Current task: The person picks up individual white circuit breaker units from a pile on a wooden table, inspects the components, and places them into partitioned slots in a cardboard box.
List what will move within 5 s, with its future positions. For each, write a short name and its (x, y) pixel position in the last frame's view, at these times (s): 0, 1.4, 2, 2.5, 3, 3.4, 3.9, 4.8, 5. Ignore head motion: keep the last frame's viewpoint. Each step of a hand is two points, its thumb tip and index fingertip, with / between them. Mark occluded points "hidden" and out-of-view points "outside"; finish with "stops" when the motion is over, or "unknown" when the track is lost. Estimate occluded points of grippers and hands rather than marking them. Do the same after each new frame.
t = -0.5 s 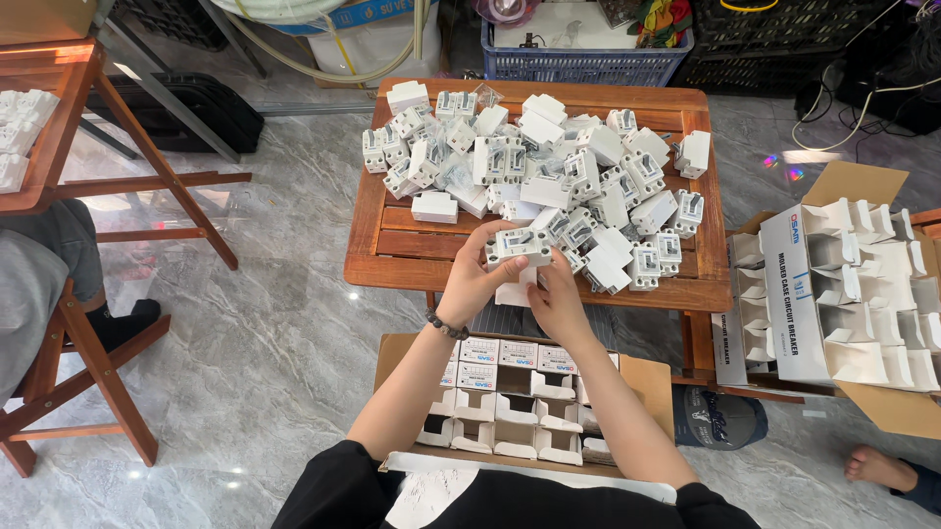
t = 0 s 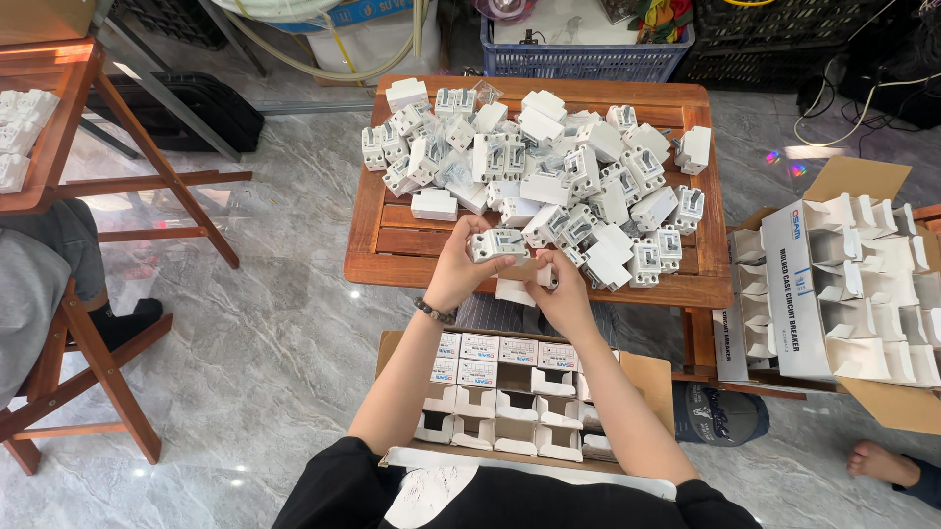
small white cardboard box: (516, 287) (512, 279) (510, 268) stops
small clear plastic bag of screws: hidden hidden (456, 169) (524, 258) (553, 262) (547, 270) stops
left hand: (511, 257)/(488, 228) (519, 273)/(531, 251) (466, 193)/(469, 182) (509, 244)/(505, 239) (529, 250)/(525, 223) (542, 272)/(538, 252) (539, 273)/(533, 262) (542, 281)/(546, 274) (534, 270)/(535, 266)
right hand: (523, 278)/(537, 267) (516, 282)/(534, 246) (530, 270)/(542, 245) (553, 277)/(542, 253) (563, 271)/(563, 276) (557, 273)/(553, 270) (548, 274)/(542, 264) (569, 268)/(561, 260) (564, 271)/(558, 260)

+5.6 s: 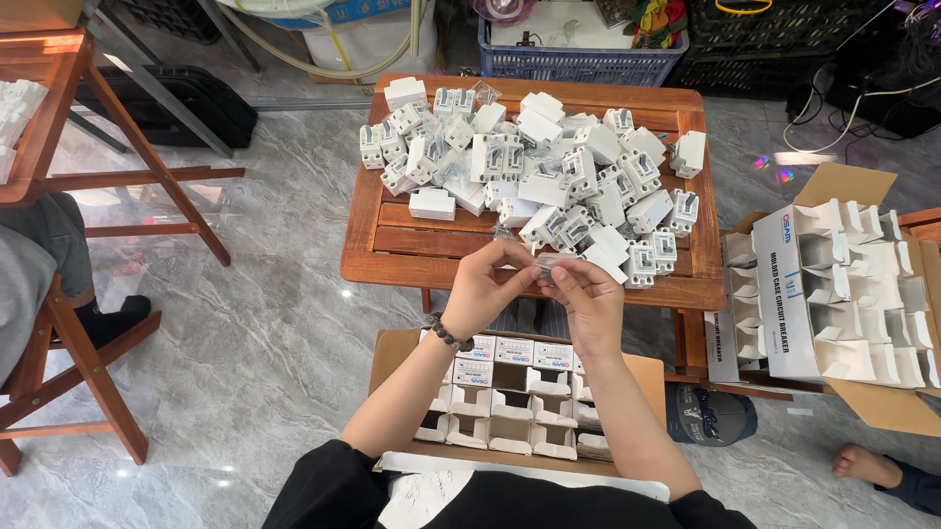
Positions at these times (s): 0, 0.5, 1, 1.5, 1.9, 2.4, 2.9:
small clear plastic bag of screws: (545, 267) (536, 272) (511, 233) hidden hidden hidden hidden
left hand: (535, 271)/(532, 262) (531, 275)/(537, 266) (502, 236)/(502, 225) (519, 249)/(516, 246) (522, 264)/(524, 258) (480, 257)/(499, 221) (505, 244)/(510, 235)
right hand: (556, 269)/(556, 259) (557, 270)/(552, 259) (502, 289)/(524, 246) (512, 301)/(527, 265) (512, 302)/(527, 267) (512, 291)/(530, 252) (530, 255)/(530, 237)

